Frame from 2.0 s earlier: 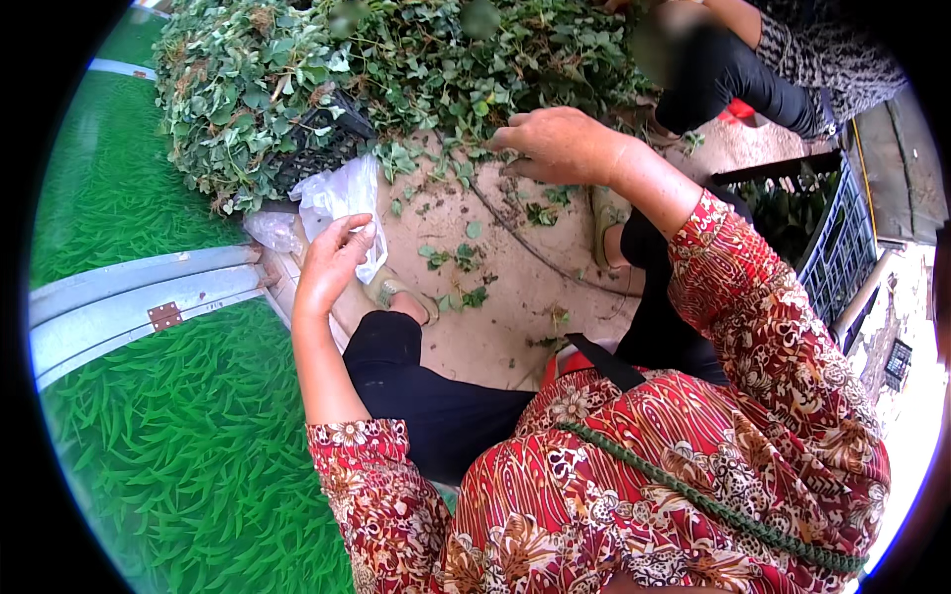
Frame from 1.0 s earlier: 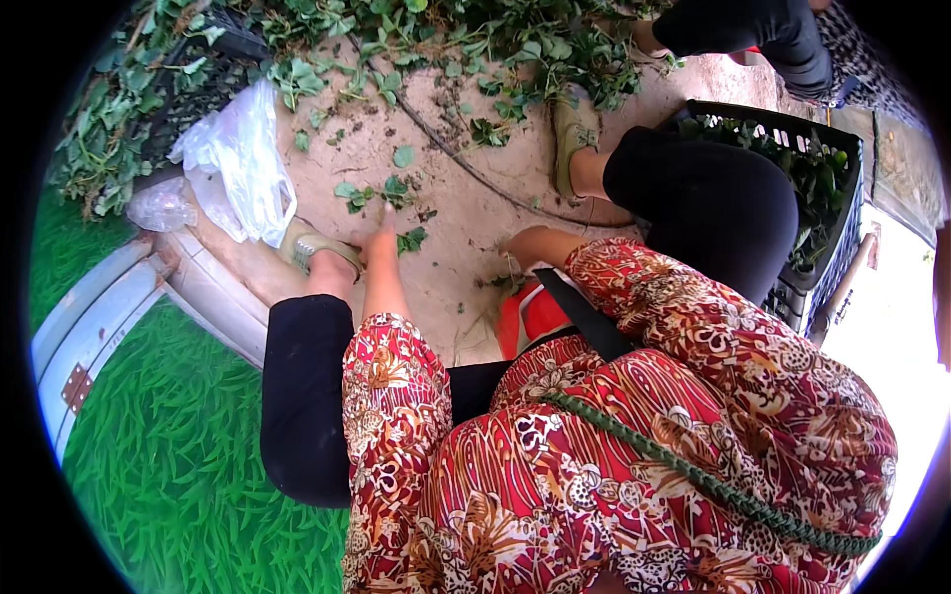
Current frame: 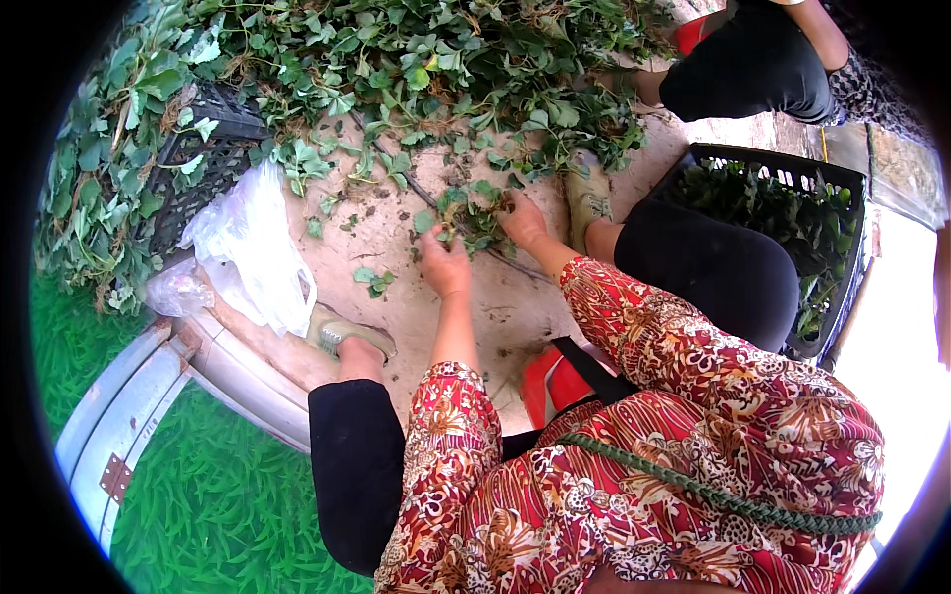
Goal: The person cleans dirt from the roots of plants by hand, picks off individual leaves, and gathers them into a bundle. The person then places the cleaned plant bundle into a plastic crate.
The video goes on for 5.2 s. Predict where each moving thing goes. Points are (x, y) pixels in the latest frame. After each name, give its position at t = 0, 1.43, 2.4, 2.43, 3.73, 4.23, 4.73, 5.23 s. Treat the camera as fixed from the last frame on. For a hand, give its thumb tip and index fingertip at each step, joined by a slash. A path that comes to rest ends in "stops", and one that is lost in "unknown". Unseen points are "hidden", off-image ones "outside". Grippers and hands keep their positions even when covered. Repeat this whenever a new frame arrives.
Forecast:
bundle of strawberry seedlings with roots: hidden hidden hidden hidden (419, 263) (402, 250) (333, 255) (330, 262)
small clump of loose leafy seedlings: (474, 220) (412, 219) (430, 204) (433, 204) (329, 220) (329, 220) (329, 220) (320, 254)
left hand: (454, 238)/(440, 230) (390, 136)/(387, 128) (348, 149)/(335, 142) (347, 154)/(335, 145) (422, 281)/(418, 211) (383, 246)/(382, 237) (337, 259)/(333, 256) (333, 260)/(330, 253)
right hand: (495, 214)/(506, 195) (444, 229)/(443, 206) (440, 216)/(436, 210) (449, 207)/(445, 200) (430, 259)/(436, 247) (390, 245)/(415, 241) (307, 112)/(284, 100) (401, 221)/(386, 210)

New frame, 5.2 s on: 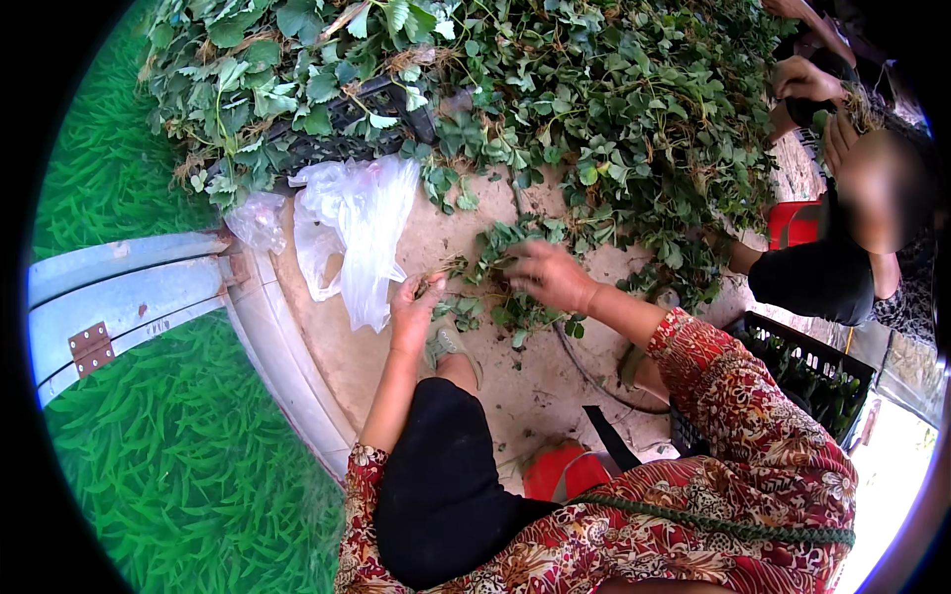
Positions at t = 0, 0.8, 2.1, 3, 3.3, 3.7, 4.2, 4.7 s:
bundle of strawberry seedlings with roots: (435, 284) (438, 293) (467, 295) (445, 316) (445, 318) (436, 299) (415, 319) (420, 318)
small clump of loose leafy seedlings: (516, 285) (498, 299) (513, 316) (526, 299) (526, 299) (526, 299) (526, 299) (535, 306)
left hand: (441, 284)/(437, 275) (442, 281)/(441, 278) (483, 297)/(483, 290) (435, 296)/(437, 284) (447, 291)/(453, 284) (436, 273)/(434, 261) (411, 280)/(419, 280) (415, 278)/(430, 283)
right hand: (519, 280)/(509, 265) (519, 292)/(512, 278) (516, 286)/(521, 282) (495, 158)/(483, 155) (567, 223)/(544, 222) (502, 308)/(487, 289) (539, 291)/(536, 273) (527, 287)/(531, 255)

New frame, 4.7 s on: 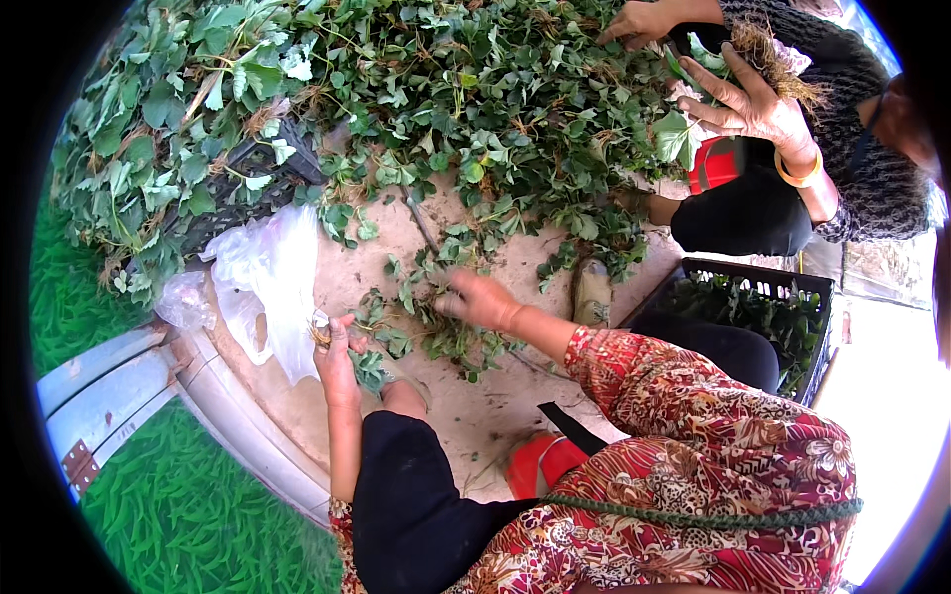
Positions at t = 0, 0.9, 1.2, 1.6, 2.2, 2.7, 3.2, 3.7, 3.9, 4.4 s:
bundle of strawberry seedlings with roots: (351, 356) (355, 357) (356, 360) (356, 360) (366, 361) (400, 330) (387, 359) (402, 348) (405, 346) (389, 349)
small clump of loose leafy seedlings: (452, 316) (454, 312) (450, 312) (420, 327) stops
left hand: (335, 320)/(351, 320) (338, 323)/(356, 323) (341, 324)/(359, 327) (341, 322)/(359, 324) (355, 321)/(368, 324) (403, 323)/(395, 296) (395, 339)/(386, 326) (416, 328)/(416, 321) (415, 322)/(416, 311) (379, 322)/(390, 312)
right hand: (445, 298)/(441, 265) (457, 282)/(453, 273) (446, 198)/(447, 190) (422, 335)/(407, 318) (438, 252)/(422, 244) (425, 292)/(421, 282) (490, 175)/(483, 167) (484, 238)/(491, 232) (459, 284)/(463, 277) (432, 341)/(423, 325)

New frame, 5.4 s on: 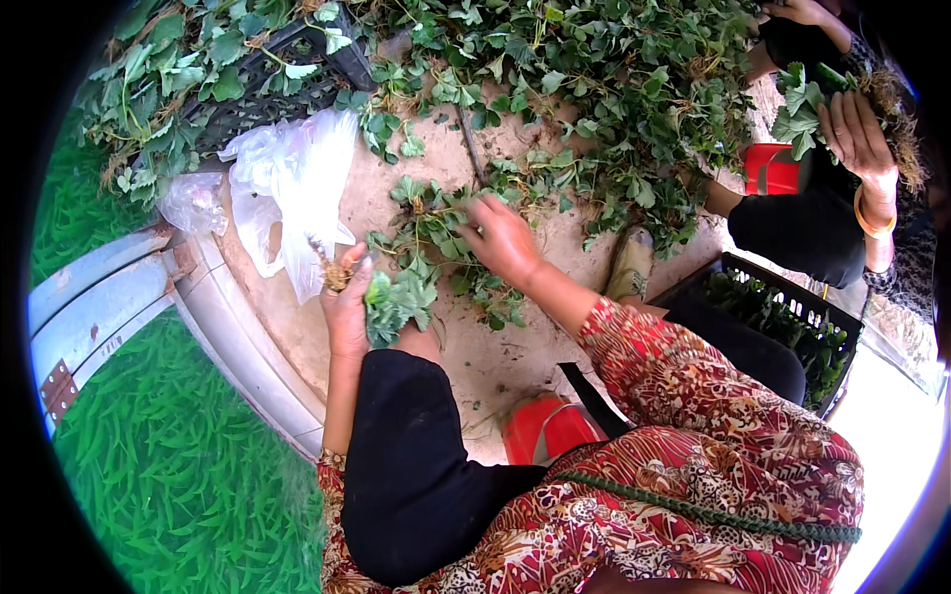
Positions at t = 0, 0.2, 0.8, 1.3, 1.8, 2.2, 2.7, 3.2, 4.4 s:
bundle of strawberry seedlings with roots: (379, 296) (399, 280) (410, 297) (410, 302) (410, 302) (413, 300) (421, 303) (439, 281) (352, 310)
left hand: (366, 263)/(362, 248) (390, 256)/(382, 236) (404, 263)/(396, 245) (406, 268)/(397, 266) (407, 266)/(396, 263) (406, 270)/(393, 269) (429, 280)/(425, 262) (428, 281)/(454, 245) (329, 280)/(323, 269)
right hand: (460, 230)/(460, 215) (422, 211)/(424, 196) (654, 198)/(671, 201) (630, 147)/(663, 147) (505, 181)/(512, 148) (551, 180)/(550, 173) (522, 159)/(535, 158) (471, 282)/(465, 269) (501, 218)/(494, 205)

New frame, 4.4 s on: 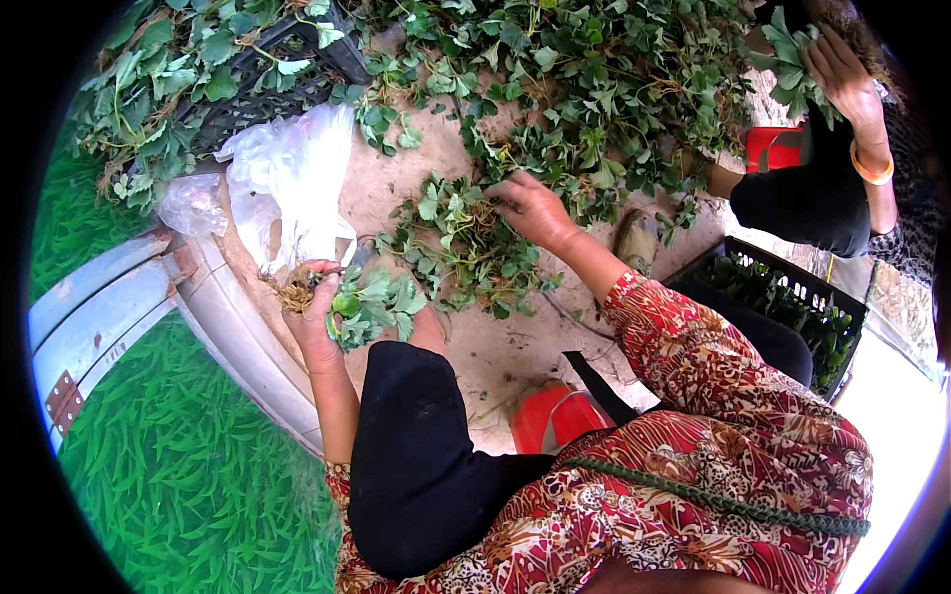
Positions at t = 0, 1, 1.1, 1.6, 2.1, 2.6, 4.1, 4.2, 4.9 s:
bundle of strawberry seedlings with roots: (357, 303) (407, 288) (409, 290) (405, 303) (396, 300) (439, 318) (436, 301) stops
left hand: (332, 274)/(326, 264) (403, 260)/(384, 238) (406, 258)/(385, 234) (397, 275)/(387, 258) (384, 271)/(359, 240) (448, 302)/(456, 286) (443, 299)/(446, 274) (443, 298)/(447, 273) (437, 302)/(437, 275)
right hand: (502, 207)/(495, 194) (431, 246)/(434, 242) (425, 275)/(429, 260) (484, 245)/(489, 242) (578, 186)/(583, 177) (484, 248)/(485, 245) (502, 134)/(509, 129) (503, 135)/(507, 132) (604, 145)/(619, 138)

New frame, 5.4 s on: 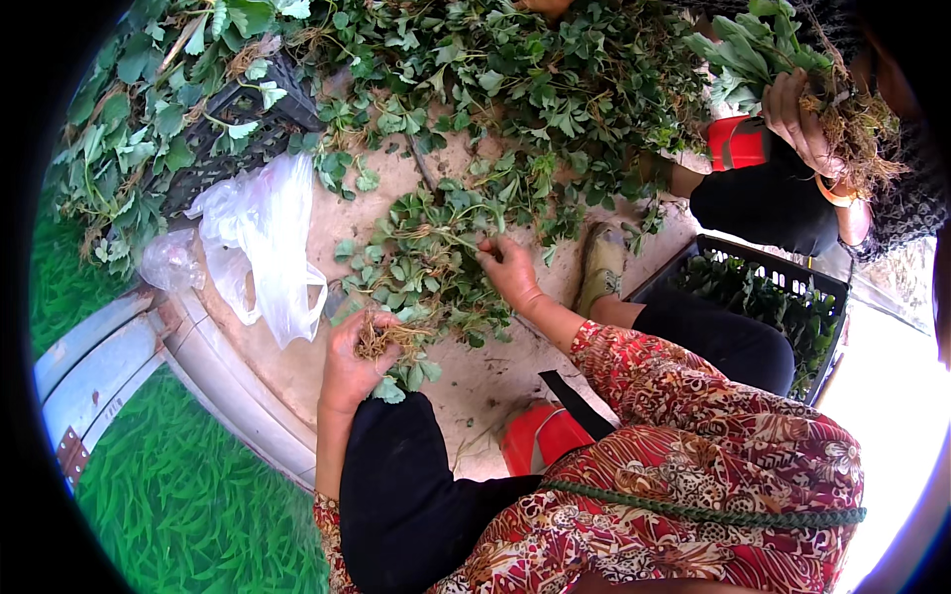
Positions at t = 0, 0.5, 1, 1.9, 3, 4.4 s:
bundle of strawberry seedlings with roots: (394, 355) (397, 356) (398, 360) (387, 354) (308, 380) (343, 372)
left hand: (395, 348)/(390, 329) (403, 349)/(398, 323) (404, 354)/(398, 326) (381, 335)/(369, 318) (265, 372)/(254, 343) (309, 363)/(298, 333)
right hand: (477, 255)/(481, 247) (475, 240)/(470, 240) (468, 218)/(476, 209) (441, 271)/(435, 285) (484, 214)/(473, 219) (396, 108)/(394, 82)

